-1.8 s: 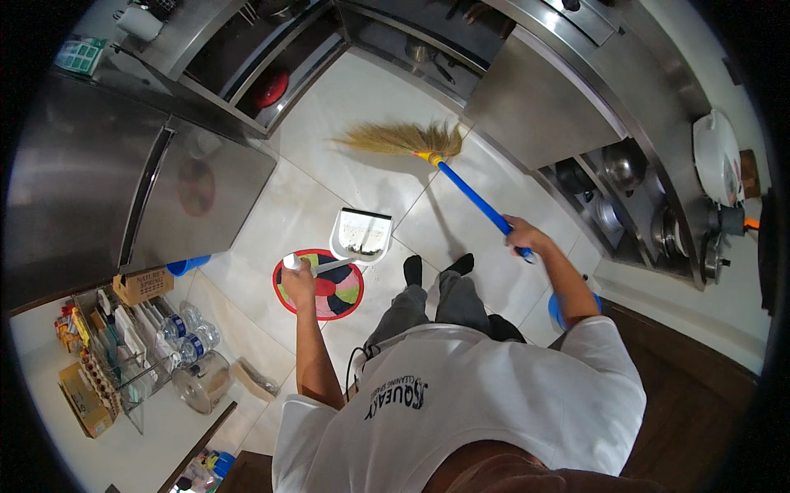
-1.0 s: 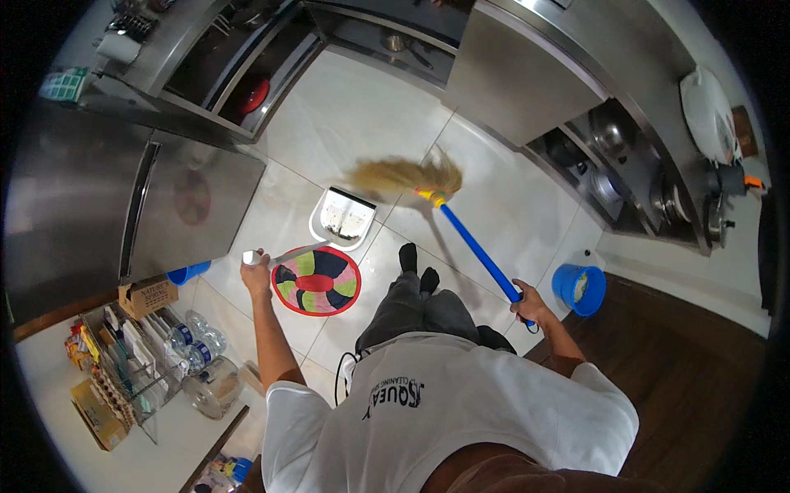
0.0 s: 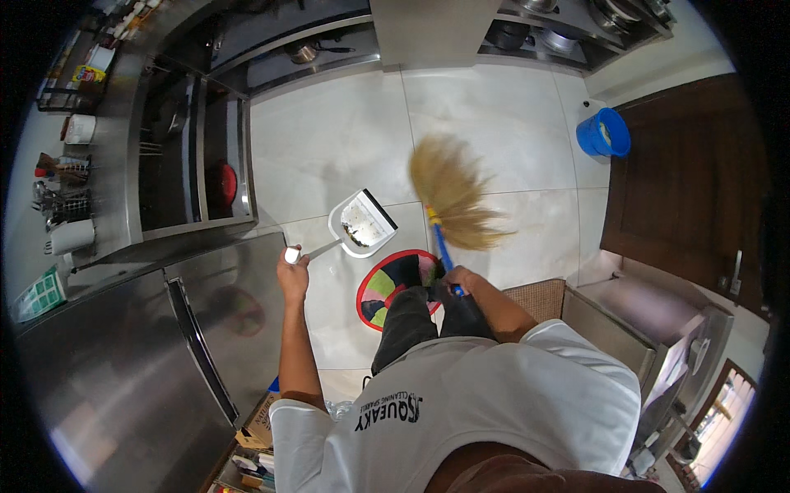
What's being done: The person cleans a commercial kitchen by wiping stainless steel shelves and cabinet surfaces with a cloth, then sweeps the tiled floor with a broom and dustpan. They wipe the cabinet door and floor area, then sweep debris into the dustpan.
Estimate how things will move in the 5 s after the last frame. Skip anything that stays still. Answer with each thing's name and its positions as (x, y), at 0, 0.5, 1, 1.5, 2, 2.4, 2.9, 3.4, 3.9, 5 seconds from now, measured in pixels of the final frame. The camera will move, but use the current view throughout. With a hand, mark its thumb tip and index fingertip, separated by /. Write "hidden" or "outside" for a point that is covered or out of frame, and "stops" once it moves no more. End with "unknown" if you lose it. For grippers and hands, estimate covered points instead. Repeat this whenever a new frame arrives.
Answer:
straw broom with blue handle: (434, 218) (438, 207) (483, 206) (443, 197) (506, 136) (388, 195) (416, 151) (387, 218) (405, 148) (526, 199)
white long-handled dustpan: (362, 224) (367, 223) (426, 153) (362, 203) (346, 173) (346, 165) (322, 210) (308, 262) (295, 266) (307, 170)
left hand: (306, 258)/(299, 250) (287, 265)/(279, 257) (286, 270)/(277, 264) (276, 284)/(267, 282) (277, 286)/(272, 288) (276, 282)/(269, 285) (280, 323)/(273, 321) (286, 327)/(280, 328) (282, 326)/(277, 324) (280, 279)/(274, 278)
right hand: (446, 285)/(448, 285) (561, 291)/(553, 264) (498, 268)/(499, 261) (572, 269)/(566, 246) (499, 172)/(499, 173) (439, 227)/(440, 225) (533, 183)/(519, 166) (436, 257)/(435, 253) (509, 260)/(504, 234) (549, 253)/(548, 260)

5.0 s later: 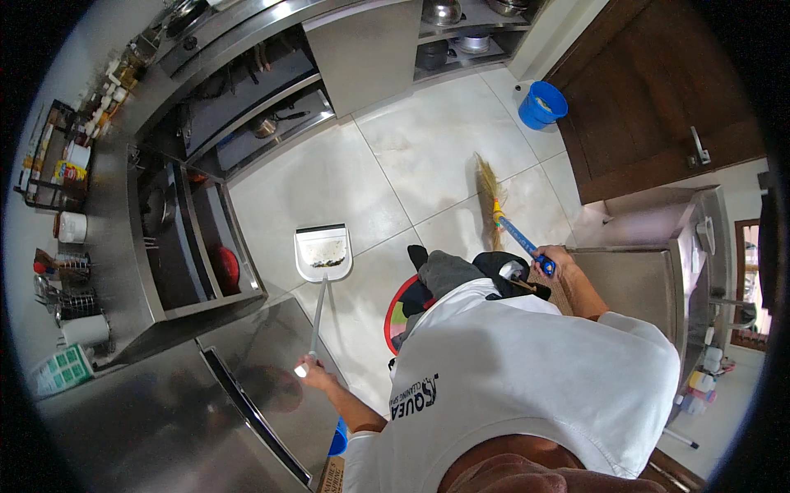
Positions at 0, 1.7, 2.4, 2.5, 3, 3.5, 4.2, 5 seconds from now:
straw broom with blue handle: (499, 213) (289, 242) stops
white long-handled dustpan: (323, 253) (280, 268) (287, 269) (289, 269) (300, 237) stops
left hand: (308, 358)/(303, 359) (220, 307)/(207, 308) (216, 309)/(205, 313) (215, 310)/(201, 320) (241, 191)/(214, 197) (318, 66)/(291, 62) (312, 23)/(329, 21) (355, 39)/(363, 43)
right hand: (534, 250)/(535, 257) (210, 275)/(212, 282) (186, 106)/(164, 143) (171, 44)/(120, 120) outside outside outside outside

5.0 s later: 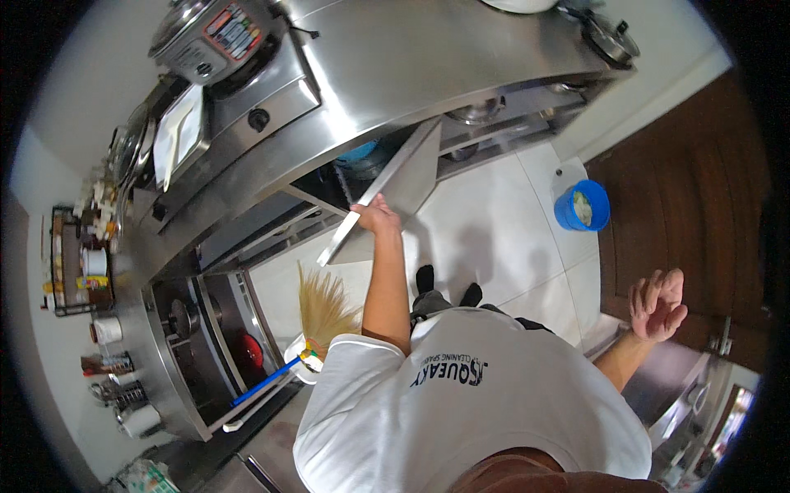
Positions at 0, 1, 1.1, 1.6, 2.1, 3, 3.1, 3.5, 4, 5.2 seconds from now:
stainless steel cabinet door: (389, 191) (418, 200) (425, 203) (456, 204) (476, 206) (469, 207) (472, 205) (476, 205) (450, 206) (378, 182)
blue plastic bucket: (581, 206) (581, 206) (581, 206) (581, 206) (581, 206) (581, 206) (581, 206) (583, 212) (585, 211) (493, 242)
left hand: (349, 207)/(362, 200) (403, 224)/(410, 214) (413, 227)/(424, 215) (473, 217)/(490, 211) (544, 261)/(540, 255) (507, 229)/(504, 223) (506, 230)/(503, 224) (501, 238)/(500, 231) (434, 249)/(415, 232) (334, 192)/(320, 185)
right hand: (686, 311)/(667, 285) (675, 284)/(656, 272) (657, 283)/(638, 273) (637, 319)/(620, 308) (645, 318)/(628, 308) (574, 246)/(565, 245) (570, 243)/(555, 243) (578, 231)/(565, 229) (583, 233)/(564, 229) (511, 234)/(514, 241)

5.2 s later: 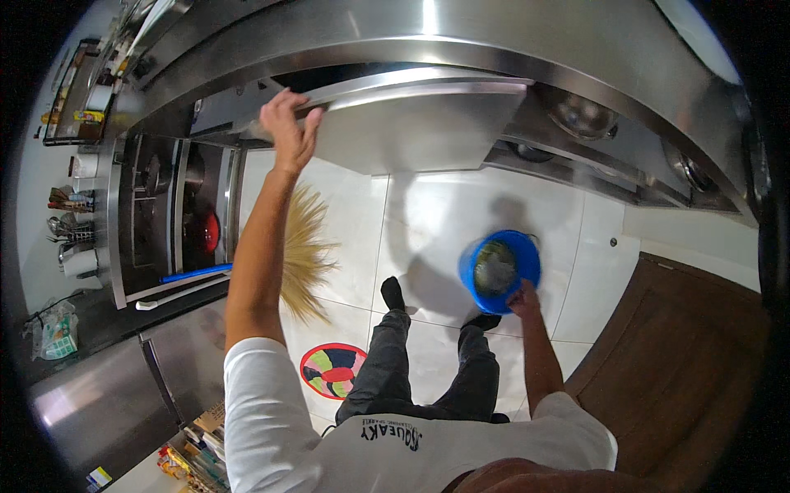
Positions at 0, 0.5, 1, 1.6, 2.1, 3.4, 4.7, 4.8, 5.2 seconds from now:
stainless steel cabinet door: (407, 126) (415, 116) (411, 89) stops
blue plastic bucket: (500, 271) (384, 235) stops
yellow-green cloth: hidden (393, 235) (393, 235) (395, 234) (371, 232) (386, 229) (373, 229) (374, 229) (374, 237)
left hand: (321, 111)/(304, 94) (303, 143)/(314, 114) (354, 255)/(342, 239) (365, 209)/(364, 202) (366, 207)/(366, 200) (385, 237)/(384, 217) (362, 219)/(370, 214) (368, 218)/(379, 216) (386, 225)/(391, 231)
right hand: (524, 276)/(522, 287) (397, 250)/(400, 257) (411, 230)/(409, 225) (396, 213)/(397, 209) (385, 229)/(386, 227) (385, 210)/(378, 216) (377, 216)/(381, 211) (375, 221)/(378, 214) (361, 240)/(360, 238)

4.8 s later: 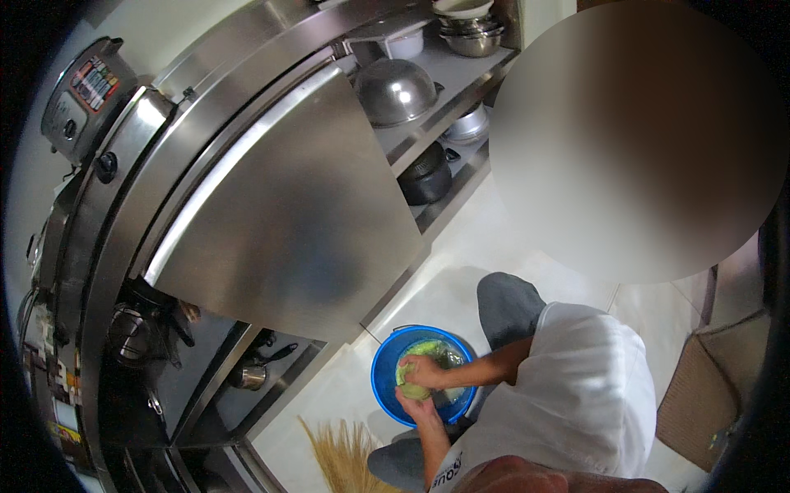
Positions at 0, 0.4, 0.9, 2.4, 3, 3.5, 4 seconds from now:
blue plastic bucket: (425, 376) (425, 376) (425, 376) (425, 376) (425, 376) (419, 373) (386, 397)
yellow-green cloth: (413, 386) (422, 392) (427, 394) (325, 366) (329, 136) (184, 262) (250, 188)
left hand: (397, 385)/(404, 374) (420, 374)/(432, 374) (437, 371)/(440, 371) (372, 326)/(363, 322) (383, 376)/(354, 368) (382, 395)/(376, 394) (361, 426)/(353, 427)
right hand: (404, 378)/(400, 369) (413, 405)/(410, 404) (433, 420)/(430, 417) (380, 314)/(374, 307) (294, 133)/(288, 109) (166, 293)/(153, 280) (226, 193)/(218, 170)

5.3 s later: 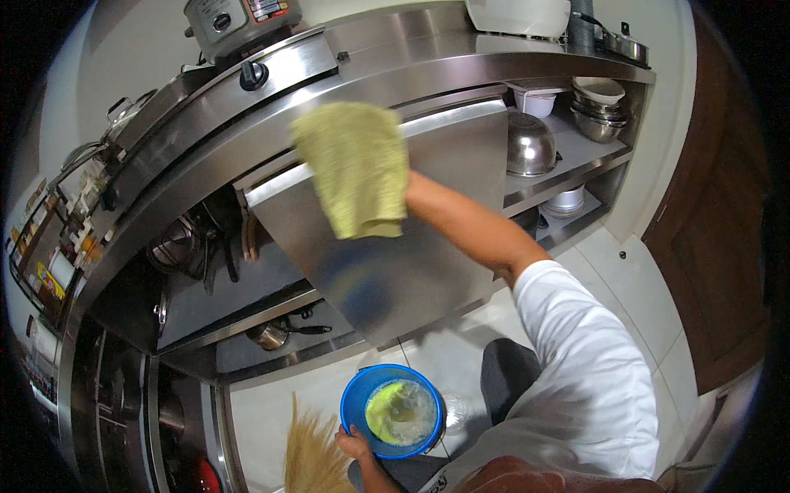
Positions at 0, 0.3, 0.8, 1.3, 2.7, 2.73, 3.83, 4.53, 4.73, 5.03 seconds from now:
blue plastic bucket: (391, 410) (390, 411) (375, 419) (348, 423) (338, 420) stops
yellow-green cloth: (353, 166) (491, 113) (381, 228) (342, 175) (357, 286) (358, 283) (421, 330) (442, 172) (436, 269) (451, 322)
left hand: (354, 427)/(344, 425) (353, 428)/(344, 425) (345, 441)/(335, 440) (326, 447)/(322, 452) (323, 448)/(319, 453) (324, 448)/(320, 452) (321, 452)/(316, 454) (324, 450)/(320, 451) (322, 459)/(317, 459) (316, 458)/(310, 459)
right hand: (308, 190)/(298, 133) (474, 87)/(502, 60) (349, 233)/(344, 204) (323, 186)/(312, 161) (350, 294)/(333, 274) (352, 293)/(336, 273) (424, 337)/(416, 328) (433, 192)/(420, 166) (436, 280)/(423, 264) (447, 329)/(440, 322)

